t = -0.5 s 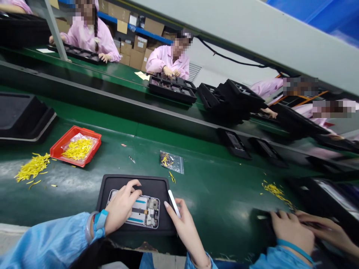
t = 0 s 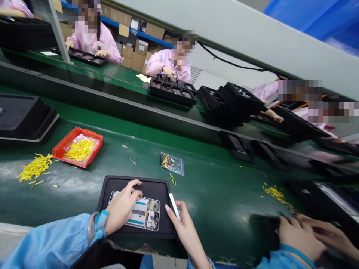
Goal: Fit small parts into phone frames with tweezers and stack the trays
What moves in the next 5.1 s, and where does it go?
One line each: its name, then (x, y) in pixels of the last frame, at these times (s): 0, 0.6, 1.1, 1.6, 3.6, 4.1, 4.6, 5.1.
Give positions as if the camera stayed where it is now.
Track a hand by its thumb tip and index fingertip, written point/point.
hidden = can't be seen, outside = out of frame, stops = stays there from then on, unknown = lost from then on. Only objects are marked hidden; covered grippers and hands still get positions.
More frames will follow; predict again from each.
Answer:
black tray with phone frame: (137, 207) (137, 207) (137, 207) (137, 207) hidden (179, 124) stops
black tray with phone frame: (16, 114) (16, 114) (16, 114) (16, 114) outside (75, 173) (137, 205) (135, 207)
white tweezers: (174, 206) (176, 207) (176, 207) (177, 208) hidden (137, 153) (143, 155) (141, 157)
left hand: (130, 199)/(141, 198) (130, 199)/(141, 199) (130, 199)/(141, 198) (129, 198)/(141, 199) outside unknown

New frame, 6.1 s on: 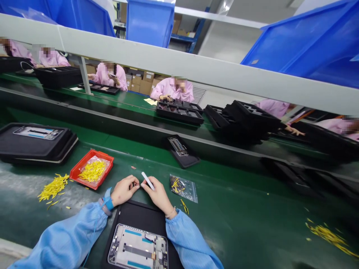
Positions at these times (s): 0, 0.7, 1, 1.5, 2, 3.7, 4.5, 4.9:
white tweezers: (148, 181) (152, 181) (149, 184) (149, 184) (149, 183) (104, 145) (148, 191) (153, 200)
left hand: (137, 187)/(138, 189) (136, 185)/(141, 187) (138, 186)/(144, 185) (116, 168)/(119, 169) (107, 165)/(111, 166) unknown
right hand: (142, 184)/(143, 186) (144, 185)/(142, 191) (143, 186)/(141, 189) (144, 185)/(142, 189) (144, 184)/(141, 188) (97, 149)/(100, 152) (138, 190)/(135, 190) (147, 199)/(143, 203)

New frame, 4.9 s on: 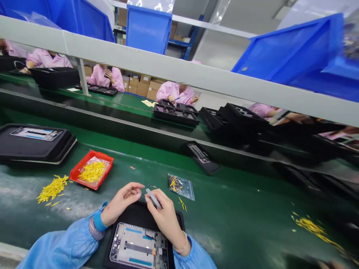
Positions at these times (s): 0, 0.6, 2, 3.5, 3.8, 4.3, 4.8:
white tweezers: (154, 199) (164, 230) (175, 229) (175, 236) (175, 235) (175, 236) (181, 242)
small thin phone part: (143, 190) hidden (153, 231) (149, 226) stops
left hand: (142, 194)/(143, 189) (147, 230)/(149, 237) (145, 232)/(147, 238) (145, 242)/(150, 241) (149, 236)/(148, 240) (145, 237)/(149, 240) (146, 238)/(149, 239)
right hand: (148, 198)/(144, 202) (158, 230)/(156, 234) (165, 229)/(163, 231) (166, 235)/(164, 235) (166, 234)/(163, 235) (166, 234)/(163, 236) (171, 235)/(169, 236)

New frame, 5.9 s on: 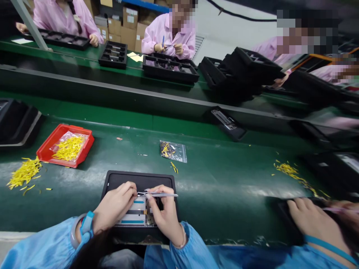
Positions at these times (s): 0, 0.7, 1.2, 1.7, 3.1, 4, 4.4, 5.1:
white tweezers: (160, 194) (157, 197) (158, 197) (160, 196) (162, 202) (162, 195) (165, 195) (168, 201)
left hand: (134, 193)/(135, 199) (133, 193)/(135, 199) (132, 193)/(135, 199) (133, 193)/(136, 201) (132, 195)/(137, 203) (126, 209)/(138, 204) (132, 197)/(135, 200) (130, 198)/(136, 199)
right hand: (151, 195)/(154, 193) (147, 196)/(146, 196) (149, 195)/(148, 196) (148, 197)/(149, 197) (150, 203)/(146, 201) (149, 196)/(149, 194) (151, 196)/(152, 194) (154, 200)/(155, 199)

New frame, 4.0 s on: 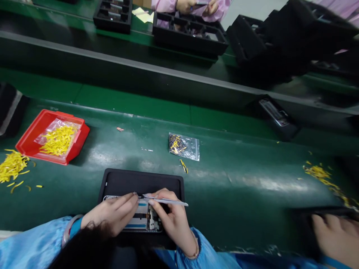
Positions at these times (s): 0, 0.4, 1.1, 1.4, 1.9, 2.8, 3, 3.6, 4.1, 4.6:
white tweezers: (167, 201) (171, 201) (175, 210) (174, 210) (168, 211) (167, 210) (166, 210) (162, 208) (165, 207) (165, 211)
left hand: (126, 209)/(139, 202) (132, 201)/(136, 199) (131, 198)/(137, 197) (130, 198)/(137, 197) (131, 198)/(137, 198) (132, 199)/(138, 198) (132, 200)/(138, 199) (132, 200)/(137, 199) (128, 204)/(138, 200) (129, 203)/(136, 200)
right hand: (152, 200)/(153, 200) (154, 200)/(156, 198) (157, 205)/(159, 206) (157, 204)/(157, 206) (153, 206)/(150, 207) (152, 205)/(153, 216) (152, 205)/(152, 215) (150, 204)/(149, 211) (152, 205)/(156, 205) (150, 207)/(151, 211)

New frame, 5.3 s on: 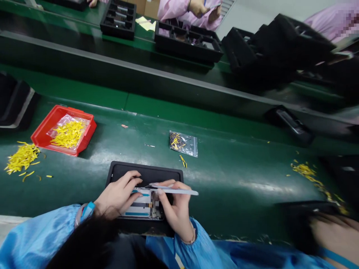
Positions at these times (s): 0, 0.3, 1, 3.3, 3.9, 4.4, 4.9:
black tray with phone frame: (145, 198) (145, 198) (145, 198) (131, 185) (181, 100) (184, 98) (184, 98)
black tray with phone frame: hidden hidden hidden outside outside outside (129, 198)
white tweezers: (174, 191) (193, 198) (207, 209) hidden (201, 111) (166, 138) (170, 154)
left hand: (137, 187)/(141, 183) (131, 188)/(142, 186) (128, 191)/(143, 187) (125, 173)/(134, 163) outside outside/(38, 188) (139, 206)/(136, 210)
right hand: (162, 190)/(168, 189) (180, 195)/(190, 195) (194, 204)/(205, 203) unknown

